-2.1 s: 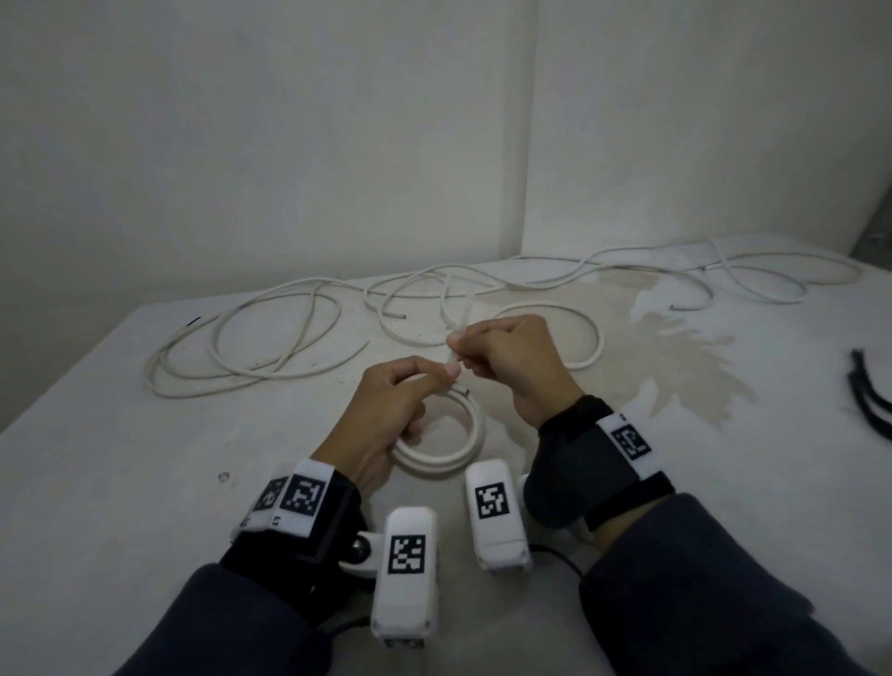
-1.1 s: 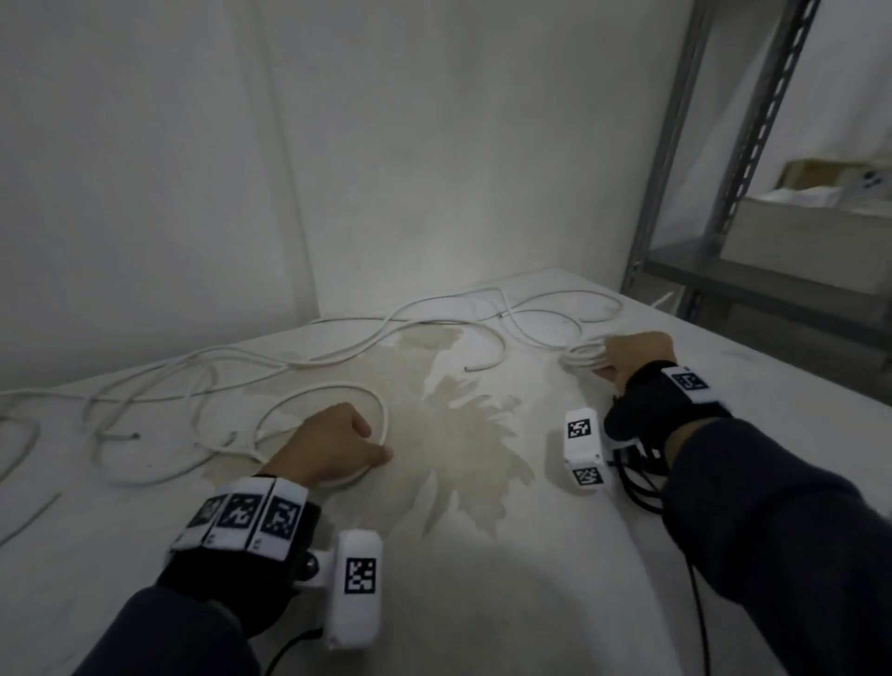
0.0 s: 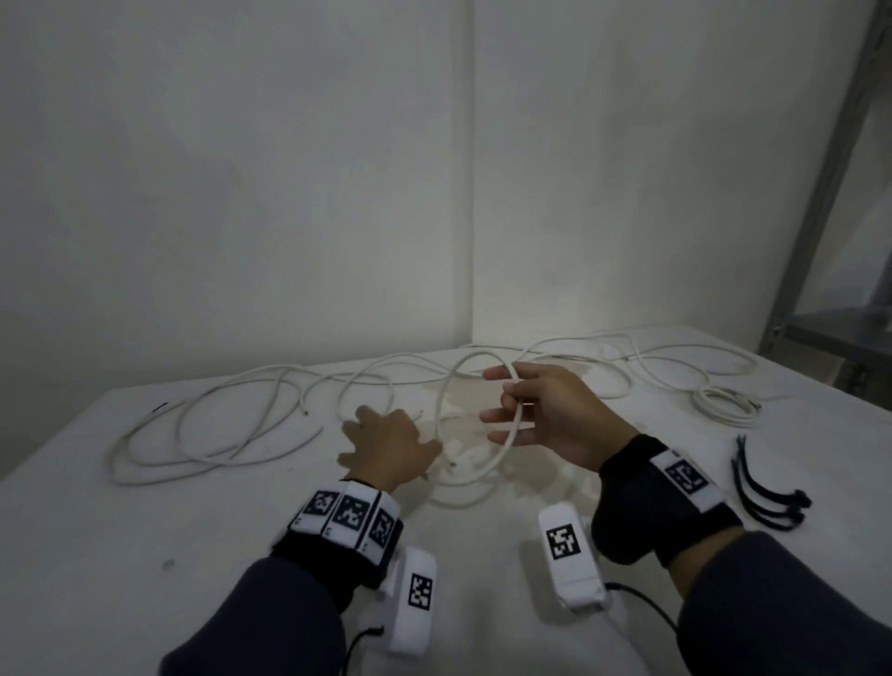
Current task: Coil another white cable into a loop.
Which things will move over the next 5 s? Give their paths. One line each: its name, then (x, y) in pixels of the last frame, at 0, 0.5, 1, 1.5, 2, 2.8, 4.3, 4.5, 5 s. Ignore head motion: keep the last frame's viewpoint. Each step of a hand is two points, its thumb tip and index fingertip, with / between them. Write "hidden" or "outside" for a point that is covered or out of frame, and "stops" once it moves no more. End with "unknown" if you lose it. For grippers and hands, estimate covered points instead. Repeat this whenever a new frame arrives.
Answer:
white cable: (474, 418) (455, 461) (440, 445) (394, 414) (382, 431) (361, 440) (311, 449) (304, 455) (308, 488)
left hand: (439, 445)/(414, 433) (417, 449)/(386, 462) (367, 361)/(364, 325) (285, 346)/(282, 302) (336, 327)/(363, 308) (224, 366)/(240, 357) (297, 460)/(315, 467) (285, 457)/(288, 452) (250, 447)/(255, 421)
right hand: (510, 392)/(483, 380) (501, 435)/(480, 424) (516, 435)/(501, 426) (498, 416)/(495, 396) (478, 419)/(456, 403) (496, 409)/(486, 403) (390, 451)/(400, 439) (402, 437)/(404, 432) (383, 417)/(380, 419)

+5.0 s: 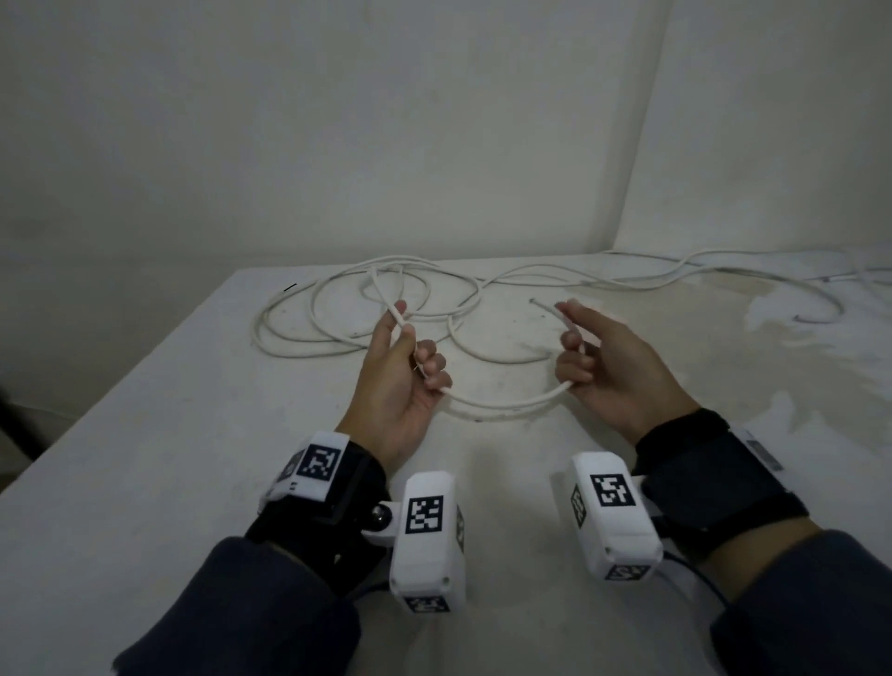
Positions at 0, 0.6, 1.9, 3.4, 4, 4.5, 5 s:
white cable: (481, 376) (504, 384) (508, 383) (510, 342) (506, 357) (507, 367) (489, 367)
left hand: (410, 326)/(414, 299) (481, 342)/(486, 347) (493, 353)/(495, 350) (465, 333)/(484, 339) (480, 336)/(505, 324) (489, 327)/(515, 351) (481, 324)/(507, 359)
right hand: (562, 308)/(556, 310) (520, 324)/(519, 321) (523, 325)/(495, 346) (559, 299)/(551, 315) (518, 324)/(549, 343) (512, 332)/(514, 339) (497, 352)/(485, 310)

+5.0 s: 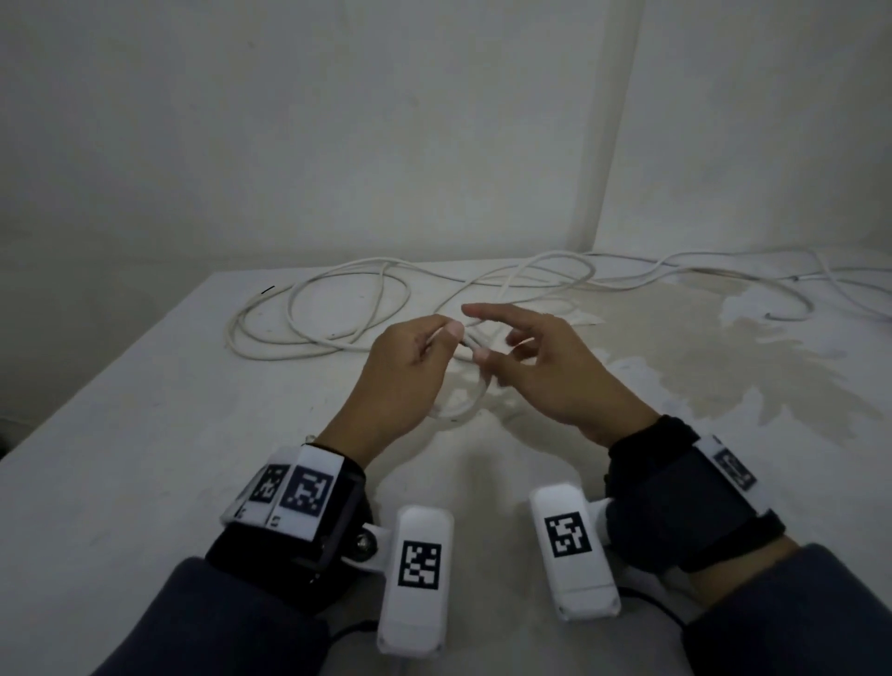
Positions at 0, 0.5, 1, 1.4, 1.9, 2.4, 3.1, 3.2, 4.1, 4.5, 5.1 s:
white cable: (463, 365) (466, 362) (468, 363) (500, 280) (523, 271) (531, 285) (503, 317) (494, 327) (462, 334) (460, 329) (449, 357)
left hand: (455, 322)/(480, 356) (445, 308)/(459, 341) (449, 306)/(464, 341) (504, 341)/(538, 404) (485, 312)/(476, 294) (470, 303)/(469, 272) (467, 321)/(481, 280) (459, 306)/(481, 282) (463, 286)/(472, 301) (447, 271)/(461, 294) (439, 271)/(452, 311)
right hand: (471, 350)/(460, 308) (478, 329)/(483, 337) (484, 317)/(476, 352) (556, 258)/(533, 275) (583, 246)/(557, 257) (589, 260)/(563, 268) (541, 284)/(534, 311) (530, 292)/(525, 322) (498, 294)/(486, 277) (498, 299)/(513, 317) (483, 316)/(449, 321)

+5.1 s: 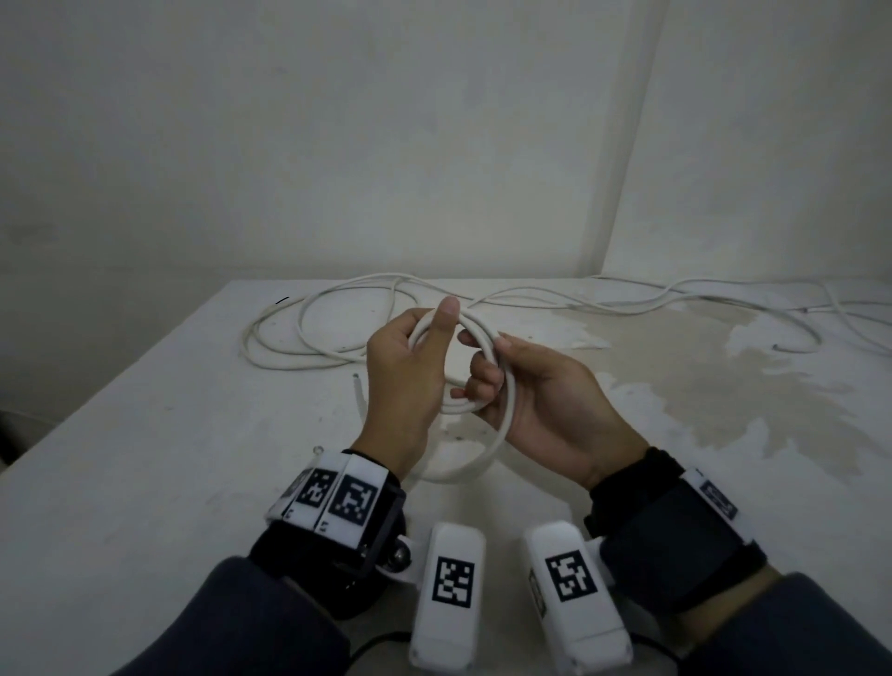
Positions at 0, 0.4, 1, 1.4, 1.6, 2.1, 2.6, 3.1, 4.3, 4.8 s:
white cable: (457, 376) (473, 384) (517, 356) (560, 337) (537, 330) (507, 352) (494, 361) (477, 381) (467, 393) (467, 399)
left hand: (452, 293)/(462, 332) (462, 305)/(469, 338) (456, 303)/(466, 314) (502, 376)/(518, 411) (456, 348)/(471, 353) (455, 336)/(473, 327) (460, 331)/(489, 303) (448, 348)/(486, 322) (453, 329)/(457, 353) (452, 335)/(451, 366)
right hand: (492, 339)/(459, 341) (501, 327)/(491, 364) (557, 308)/(549, 328) (611, 305)/(602, 323) (593, 303)/(581, 321) (551, 314)/(543, 336) (531, 324)/(523, 299) (505, 341)/(497, 323) (482, 357)/(484, 370) (483, 369)/(479, 362)

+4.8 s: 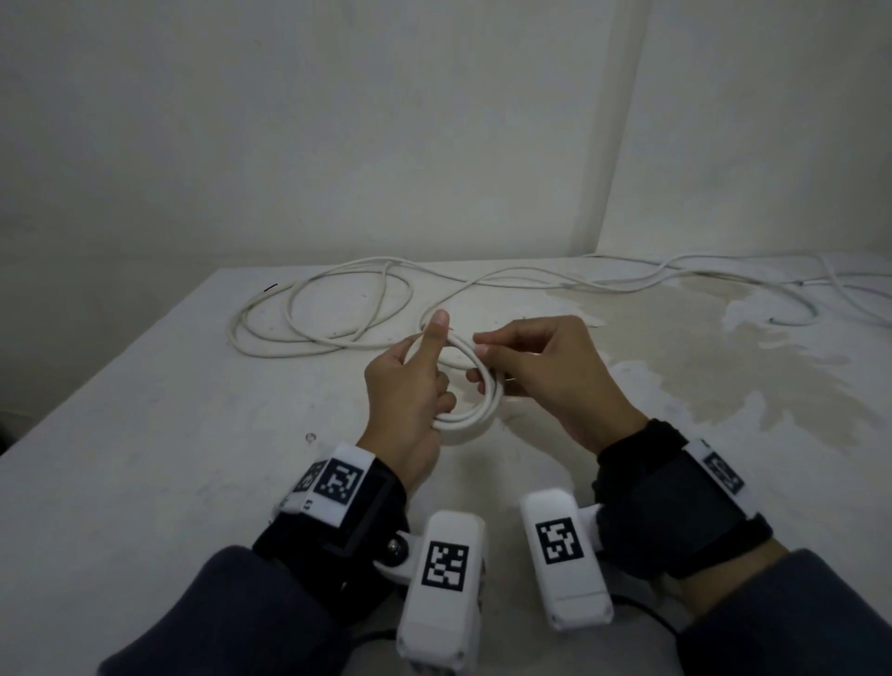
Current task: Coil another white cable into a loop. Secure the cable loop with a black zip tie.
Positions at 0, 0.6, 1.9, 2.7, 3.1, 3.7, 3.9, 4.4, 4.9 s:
white cable: (460, 381) (496, 392) (587, 423) (646, 408) (645, 409) (534, 403) (464, 403) (483, 408) (493, 395)
black zip tie: hidden hidden hidden outside outside (633, 299) (516, 329) (502, 325) (512, 347)
left hand: (443, 316)/(443, 348) (470, 348)/(481, 357) (564, 361)/(580, 364) (625, 354)/(640, 357) (626, 355)/(641, 358) (520, 348)/(532, 350) (450, 351)/(461, 353) (470, 349)/(489, 351) (473, 343)/(480, 343)
right hand: (476, 349)/(472, 343) (498, 360)/(498, 340) (634, 386)/(626, 371) outside outside (628, 306)/(633, 312) (508, 323)/(507, 324) (478, 364)/(498, 360) (481, 372)/(499, 351)

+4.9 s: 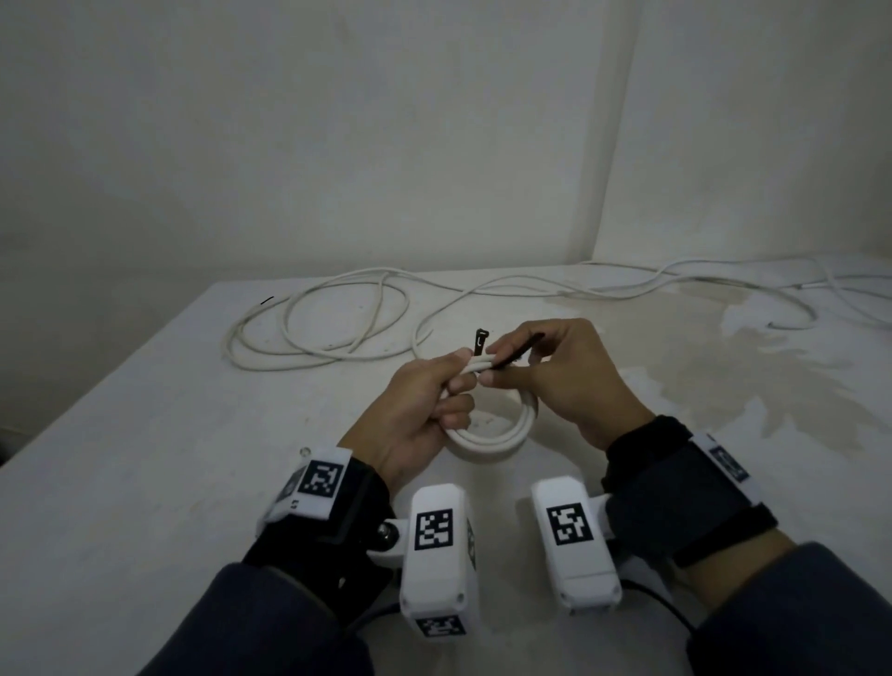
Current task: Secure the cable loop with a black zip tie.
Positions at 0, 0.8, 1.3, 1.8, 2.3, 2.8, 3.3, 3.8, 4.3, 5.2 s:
white cable: (489, 406) (479, 413) (484, 419) (485, 419) (486, 418) (483, 419) (487, 420) (503, 433) stops
black zip tie: (507, 357) (497, 350) (483, 371) (484, 370) (491, 372) (484, 353) (490, 356) (511, 366) (522, 349) (518, 320)
left hand: (468, 353)/(475, 352) (464, 356)/(474, 360) (473, 354)/(481, 360) (477, 351)/(486, 351) (473, 353)/(499, 343) (475, 349)/(498, 344) (475, 352)/(502, 347) (497, 362)/(524, 369) (496, 369)/(526, 382) (517, 365)/(525, 377)
right hand: (476, 382)/(493, 361) (496, 322)/(479, 310) (476, 368)/(461, 326) (483, 365)/(466, 331) (482, 358)/(476, 342) (476, 385)/(470, 341) (478, 361)/(479, 344) (500, 330)/(507, 337) (525, 307)/(527, 323) (505, 335)/(503, 327)

